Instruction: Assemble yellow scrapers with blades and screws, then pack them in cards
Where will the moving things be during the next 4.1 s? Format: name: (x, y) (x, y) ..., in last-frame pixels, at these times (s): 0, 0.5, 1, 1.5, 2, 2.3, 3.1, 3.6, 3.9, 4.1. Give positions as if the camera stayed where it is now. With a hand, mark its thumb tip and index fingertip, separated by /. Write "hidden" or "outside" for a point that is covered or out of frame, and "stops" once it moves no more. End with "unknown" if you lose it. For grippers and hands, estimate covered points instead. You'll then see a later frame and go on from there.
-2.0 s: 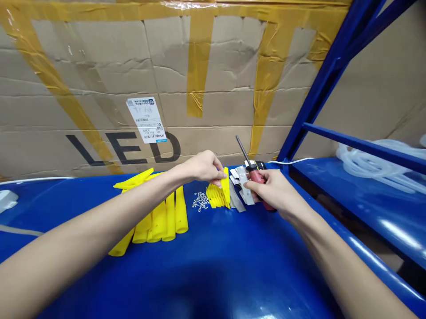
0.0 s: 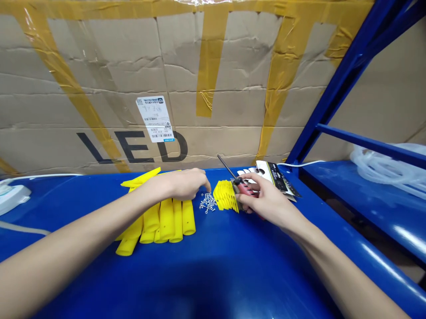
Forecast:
red and black screwdriver: (242, 186) (242, 197) (244, 193) (253, 188) (254, 182) (251, 181) (205, 202) (203, 221) (203, 227) (204, 222)
right hand: (238, 197)/(238, 183) (238, 201)/(235, 197) (242, 197)/(240, 191) (253, 190)/(251, 187) (253, 181)/(255, 178) (250, 181)/(252, 178) (197, 210)/(191, 202) (200, 225)/(196, 226) (197, 211)/(199, 213) (213, 188)/(223, 204)

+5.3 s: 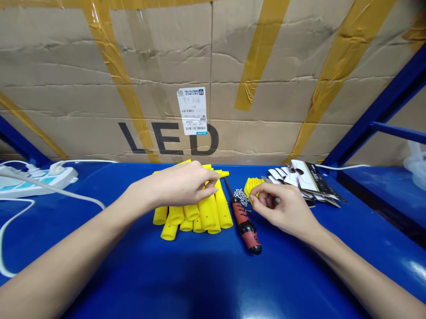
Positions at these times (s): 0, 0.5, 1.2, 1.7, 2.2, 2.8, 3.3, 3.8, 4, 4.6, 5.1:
red and black screwdriver: (242, 217) (242, 217) (243, 221) (250, 208) (268, 174) (279, 182) (285, 177) (276, 182) (287, 177) (310, 173) (317, 172)
left hand: (215, 187)/(206, 195) (210, 183)/(200, 190) (215, 185)/(205, 190) (219, 184)/(211, 190) (244, 226)/(227, 205) (237, 237)/(227, 202) unknown
right hand: (254, 198)/(252, 202) (253, 199)/(253, 202) (240, 207)/(254, 208) (250, 209)/(255, 201) (278, 174)/(273, 169) (284, 167)/(292, 165) (293, 161)/(301, 159) (281, 168)/(291, 165) (296, 161)/(305, 157) (324, 152)/(336, 151) (326, 150)/(337, 151)

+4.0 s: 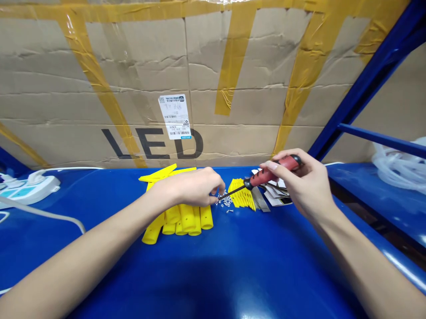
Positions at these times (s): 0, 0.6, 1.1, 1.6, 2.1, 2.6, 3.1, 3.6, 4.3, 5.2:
red and black screwdriver: (260, 178) (279, 174) (285, 173) (243, 176) (208, 189) (196, 176) (206, 166) (240, 174) (257, 214) (260, 235)
yellow scraper handle: (188, 214) (188, 214) (188, 214) (188, 214) (188, 214) (188, 214) (197, 181) (219, 186) (193, 167) (194, 175)
left hand: (216, 197)/(221, 198) (230, 207)/(224, 199) (234, 209)/(228, 195) (183, 177)/(177, 177) (160, 177)/(160, 175) (158, 175)/(155, 171) (169, 181)/(163, 177) (227, 168)/(219, 183) (224, 160)/(215, 168) (225, 173)/(211, 181)
right hand: (265, 164)/(274, 160) (287, 155)/(297, 154) (291, 153)/(300, 154) (250, 171)/(248, 170) (198, 178)/(200, 178) (179, 183)/(190, 174) (188, 170)/(199, 164) (209, 183)/(232, 168) (239, 197)/(249, 196) (257, 191)/(264, 194)

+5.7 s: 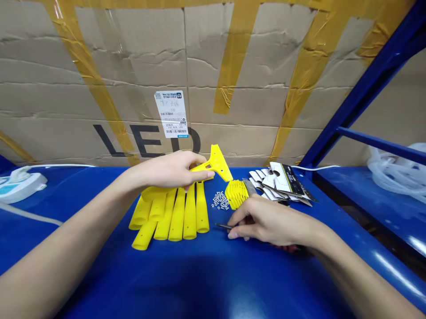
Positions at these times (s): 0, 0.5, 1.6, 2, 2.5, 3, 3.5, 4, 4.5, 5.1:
yellow scraper handle: (186, 175) (204, 187) (203, 189) (201, 188) (205, 190) (205, 192) (201, 189) stops
metal scraper blade: hidden (255, 198) (255, 196) (244, 184) (239, 192) (239, 197) (236, 193) (231, 189) (232, 192) (232, 193)
yellow blade clamp plate: hidden hidden hidden hidden hidden hidden hidden (247, 198) (249, 196) (251, 173)
left hand: (219, 176)/(205, 180) (224, 194)/(219, 186) (223, 196)/(219, 187) (221, 195)/(216, 189) (223, 199)/(217, 194) (226, 204)/(220, 204) (222, 198)/(218, 193) (218, 194)/(215, 188) (219, 196)/(217, 190) (218, 197)/(215, 194)
right hand: (227, 239)/(237, 245) (259, 197)/(255, 196) (257, 198)/(257, 191) (240, 194)/(246, 190) (229, 194)/(241, 195) (227, 201)/(236, 190) (241, 175)/(240, 171) (251, 197)/(244, 186) (258, 194)/(246, 183) (256, 179)/(256, 170)

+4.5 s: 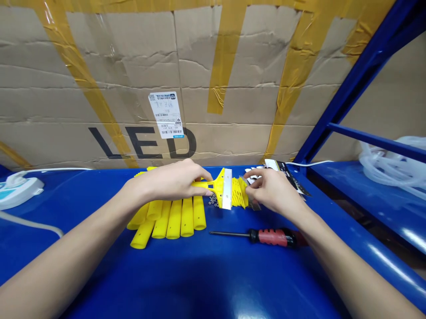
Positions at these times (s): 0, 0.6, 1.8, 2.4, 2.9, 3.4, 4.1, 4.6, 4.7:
yellow scraper handle: (194, 185) (194, 186) (195, 187) (196, 184) (194, 181) (180, 179) stops
metal scraper blade: (227, 189) (227, 190) (226, 201) (233, 184) (231, 183) (212, 186) stops
yellow blade clamp plate: (244, 192) (245, 170) (227, 188) (225, 185) (223, 185) (206, 185) stops
left hand: (214, 193)/(212, 188) (213, 195)/(211, 192) (214, 195)/(205, 194) (218, 189)/(209, 194) (222, 186)/(205, 195) (206, 184)/(186, 191) stops
right hand: (253, 191)/(241, 181) (249, 176)/(250, 167) (223, 195)/(234, 182) (217, 197)/(224, 191) (216, 196)/(226, 192) (233, 202)/(227, 204) (227, 209)/(221, 210) stops

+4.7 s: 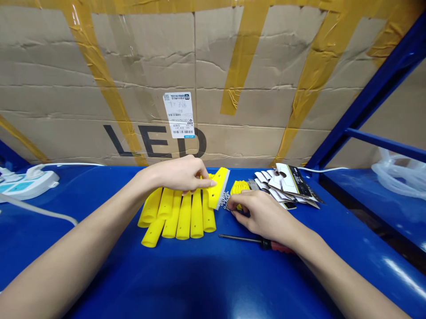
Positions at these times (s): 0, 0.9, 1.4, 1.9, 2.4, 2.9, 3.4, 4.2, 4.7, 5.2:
yellow scraper handle: (191, 180) (201, 190) (200, 187) (196, 186) (186, 180) (186, 181) (190, 180) (195, 186) (192, 188) (192, 188)
metal scraper blade: (224, 189) (235, 210) (233, 207) (227, 203) (218, 193) (217, 193) (222, 192) (230, 187) (225, 187) (225, 189)
yellow blade clamp plate: (218, 187) (229, 205) (226, 201) (221, 198) (212, 192) (211, 192) (216, 190) (223, 190) (218, 187) (219, 190)
small silver screw: (227, 206) (232, 190) (230, 186) (224, 185) (216, 181) (215, 181) (220, 180) (225, 181) (220, 178) (221, 181)
small silver screw: hidden hidden hidden hidden hidden hidden (223, 211) (219, 200) (217, 197) (217, 197)
left hand: (218, 186)/(197, 192) (232, 198)/(205, 203) (226, 196)/(200, 200) (222, 195)/(196, 199) (210, 192)/(190, 193) (213, 189)/(192, 196) (218, 189)/(194, 193) (221, 190)/(204, 202) (219, 188)/(198, 199) (217, 192)/(201, 200)
right hand: (238, 211)/(231, 213) (240, 192)/(238, 201) (245, 193)/(233, 198) (240, 195)/(229, 197) (232, 210)/(229, 215) (228, 213)/(222, 218) (230, 215)/(228, 220) (227, 208)/(225, 216) (227, 209)/(223, 212) (231, 208)/(220, 209)

